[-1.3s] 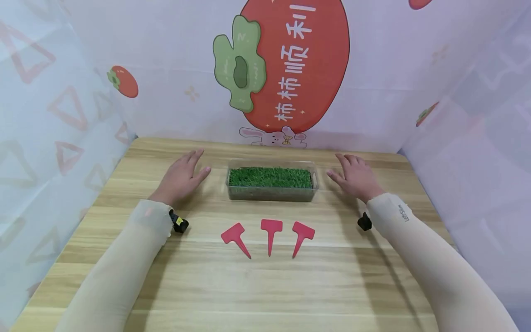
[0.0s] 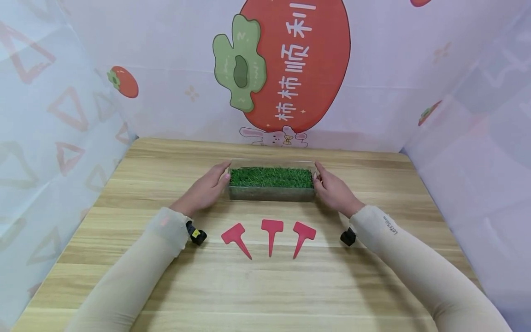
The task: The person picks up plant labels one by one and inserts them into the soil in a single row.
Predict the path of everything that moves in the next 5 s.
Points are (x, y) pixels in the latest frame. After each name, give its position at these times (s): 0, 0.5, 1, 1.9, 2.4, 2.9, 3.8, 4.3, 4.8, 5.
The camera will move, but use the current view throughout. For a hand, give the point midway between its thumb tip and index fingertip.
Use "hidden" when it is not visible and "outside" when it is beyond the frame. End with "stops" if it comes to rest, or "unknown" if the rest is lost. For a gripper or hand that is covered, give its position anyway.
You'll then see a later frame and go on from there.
red T-shaped plant label: (303, 235) (303, 235) (303, 235) (303, 235) (303, 235) (302, 234) (300, 229) (302, 221) (305, 192) (306, 181)
right hand: (312, 168) (313, 169) (312, 171) (313, 173) (313, 189) (295, 228) (293, 230) (301, 215) (306, 185) (309, 173)

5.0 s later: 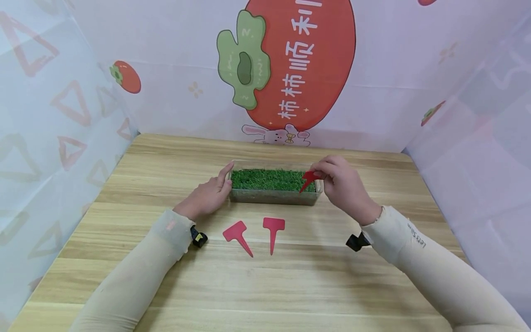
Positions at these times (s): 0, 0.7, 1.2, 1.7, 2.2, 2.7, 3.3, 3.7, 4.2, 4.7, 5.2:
right hand: (312, 172) (304, 167) (299, 172) (299, 172) (299, 171) (283, 197) (263, 235) (262, 235) (262, 236) (262, 235) (265, 228)

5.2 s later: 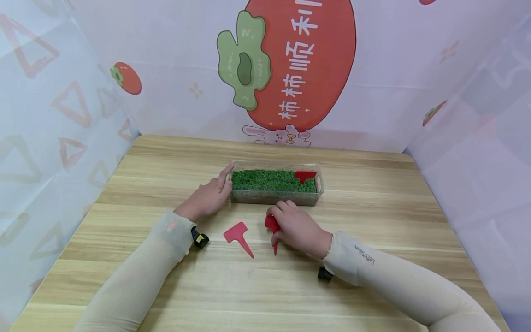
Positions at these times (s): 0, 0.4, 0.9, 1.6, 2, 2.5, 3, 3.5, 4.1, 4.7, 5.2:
red T-shaped plant label: (274, 227) (278, 227) (278, 223) (281, 200) (285, 184) (288, 171) (286, 171) (286, 170) (281, 172) stops
right hand: (265, 229) (273, 221) (276, 221) (280, 197) (286, 180) (288, 167) (283, 166) (281, 164) (278, 170) (277, 173) (273, 172)

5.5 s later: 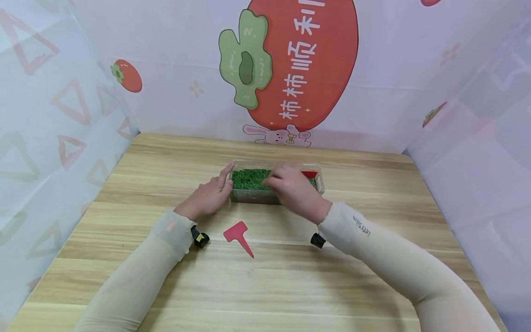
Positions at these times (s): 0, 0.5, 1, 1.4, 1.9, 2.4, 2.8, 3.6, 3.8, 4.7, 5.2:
red T-shaped plant label: (239, 236) (239, 236) (239, 238) (239, 238) (238, 236) (233, 237) (236, 236) (249, 216) (251, 200) (251, 170) (249, 172)
right hand: (261, 189) (240, 233) (231, 249) (231, 250) (232, 244) (239, 245) (239, 244) (245, 213) (246, 199) (247, 167) (244, 171)

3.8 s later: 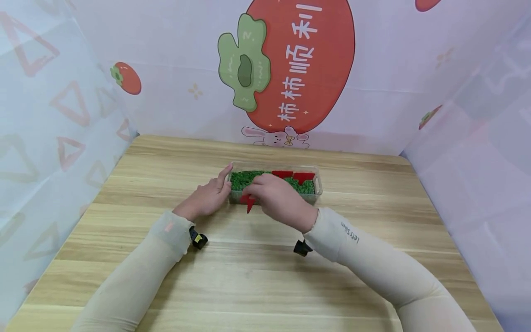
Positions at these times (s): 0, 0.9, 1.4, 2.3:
red T-shaped plant label: (249, 201) (249, 171) (247, 173) (245, 175)
right hand: (244, 200) (245, 169) (243, 173) (239, 174)

